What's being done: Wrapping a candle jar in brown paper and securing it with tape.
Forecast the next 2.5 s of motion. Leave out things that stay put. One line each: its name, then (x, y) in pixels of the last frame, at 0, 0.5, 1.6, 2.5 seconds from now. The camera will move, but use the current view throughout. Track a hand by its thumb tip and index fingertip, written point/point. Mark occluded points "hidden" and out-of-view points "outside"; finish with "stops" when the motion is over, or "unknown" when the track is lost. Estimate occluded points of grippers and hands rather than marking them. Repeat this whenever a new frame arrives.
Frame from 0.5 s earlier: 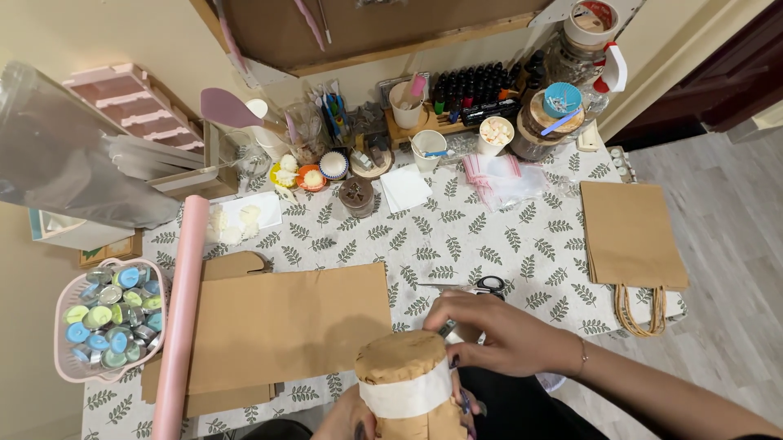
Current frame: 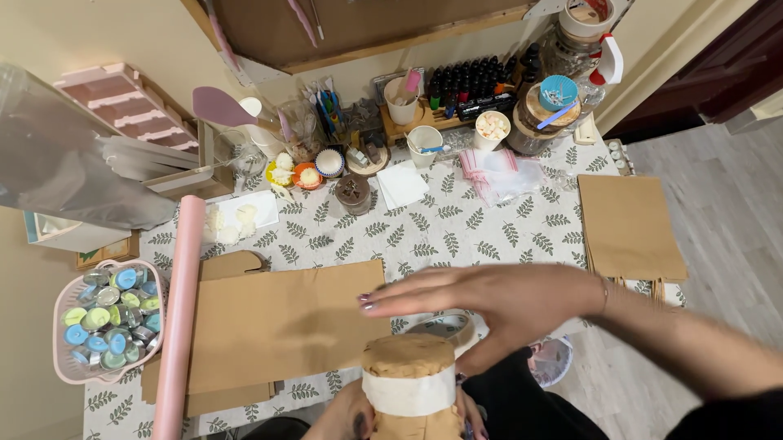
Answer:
candle jar wrapped in brown paper: hidden (416, 390) (397, 314) (366, 308)
white masking tape roll: (443, 330) (443, 330) (454, 342) (443, 306)
right hand: (466, 374)/(374, 310) (484, 408)/(372, 375) (421, 337)/(389, 291) (436, 330)/(424, 295)

